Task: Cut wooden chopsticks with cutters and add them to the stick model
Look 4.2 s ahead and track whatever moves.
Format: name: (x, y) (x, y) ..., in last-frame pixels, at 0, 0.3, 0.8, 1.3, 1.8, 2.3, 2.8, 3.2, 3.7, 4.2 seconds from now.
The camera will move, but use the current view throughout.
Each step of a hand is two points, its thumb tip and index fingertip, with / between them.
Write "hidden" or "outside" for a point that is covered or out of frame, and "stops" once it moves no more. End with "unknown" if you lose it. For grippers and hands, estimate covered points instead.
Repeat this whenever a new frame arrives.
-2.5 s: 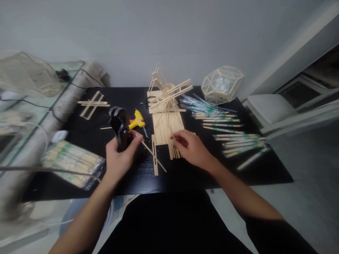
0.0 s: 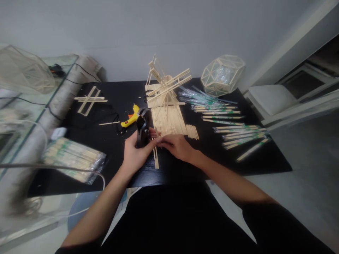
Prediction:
black cutters: (142, 128) (136, 136) (148, 140) (149, 141) (145, 139) (144, 140) (155, 143) (156, 145) (158, 145) (162, 142)
long wooden chopstick: (156, 135) (156, 137) (155, 135) (155, 135) (151, 133) (158, 141) (168, 146) (169, 151) (169, 152) (168, 143)
short wooden chopstick piece: hidden hidden hidden hidden hidden (208, 132) (203, 131) (193, 134) hidden hidden
left hand: (158, 138)/(153, 133) (136, 144)/(135, 136) (137, 150)/(140, 136) (131, 150)/(136, 144) (129, 148)/(135, 138) (146, 144)/(140, 149) (152, 147)/(148, 157) (153, 148)/(147, 160) (154, 149)/(149, 160) (158, 147)/(152, 158)
right hand: (159, 144)/(155, 146) (158, 144)/(156, 146) (158, 144)/(157, 146) (158, 143)/(157, 145) (157, 145)/(156, 146) (204, 133)/(205, 130) (203, 133)/(205, 135) (193, 134)/(193, 137) (177, 136)/(178, 140) (167, 145)/(166, 147)

